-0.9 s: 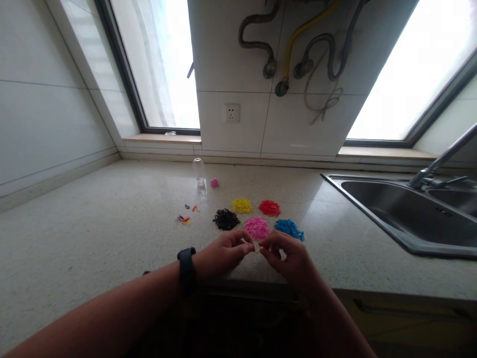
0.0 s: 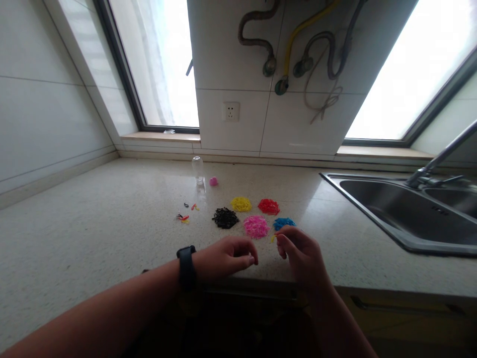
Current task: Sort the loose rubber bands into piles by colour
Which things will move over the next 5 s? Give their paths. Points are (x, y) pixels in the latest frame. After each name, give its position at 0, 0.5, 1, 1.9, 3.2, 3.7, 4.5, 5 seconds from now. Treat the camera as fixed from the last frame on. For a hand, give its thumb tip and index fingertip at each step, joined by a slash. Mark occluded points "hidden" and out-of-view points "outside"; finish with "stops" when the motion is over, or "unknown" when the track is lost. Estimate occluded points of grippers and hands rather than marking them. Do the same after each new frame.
yellow rubber band: (273, 239) (258, 212) (237, 196) hidden hidden hidden hidden hidden
black rubber band: (186, 205) (186, 205) (186, 205) (186, 205) (186, 205) (190, 202) (199, 198) (266, 241)
left hand: (255, 261)/(258, 266) (253, 267)/(259, 272) (254, 267)/(259, 271) (255, 269)/(257, 273) (183, 201)/(184, 200) unknown
right hand: (278, 236)/(275, 239) (258, 211)/(258, 213) (238, 192)/(238, 193) (294, 191)/(290, 193) (286, 195)/(283, 199) stops

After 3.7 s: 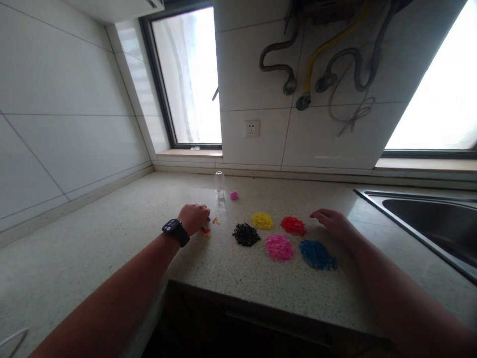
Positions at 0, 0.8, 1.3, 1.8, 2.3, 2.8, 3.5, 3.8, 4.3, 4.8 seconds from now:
black rubber band: (212, 216) (221, 213) (291, 267) (289, 262) (280, 261) (283, 257) (289, 265) (251, 223) hidden hidden

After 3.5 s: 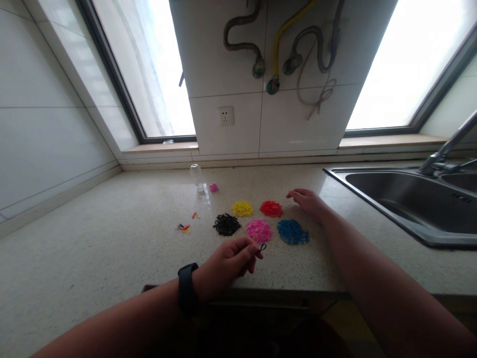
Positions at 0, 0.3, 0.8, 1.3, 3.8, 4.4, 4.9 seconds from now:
black rubber band: (263, 247) (228, 212) hidden hidden hidden hidden hidden
black rubber band: (181, 226) (181, 226) (181, 226) (181, 226) (178, 227) (217, 203) (250, 196)
left hand: (256, 243)/(258, 258) (225, 216)/(225, 220) (219, 216)/(218, 219) (250, 260)/(255, 261) unknown
right hand: (289, 192)/(286, 197) (289, 192)/(286, 197) (289, 192)/(287, 197) (289, 193)/(286, 198) (185, 223)/(183, 226) (223, 203)/(219, 199) (254, 193)/(252, 191)

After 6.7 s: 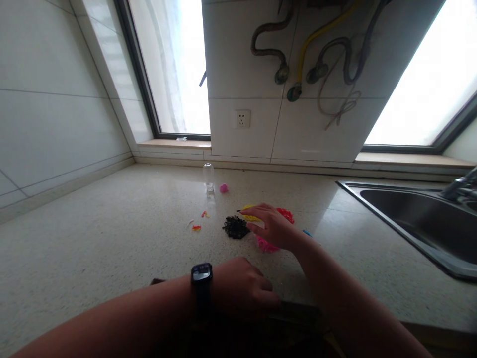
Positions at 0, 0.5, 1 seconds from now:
right hand: (248, 225)/(240, 213) (246, 220)/(239, 221) (284, 194)/(277, 195)

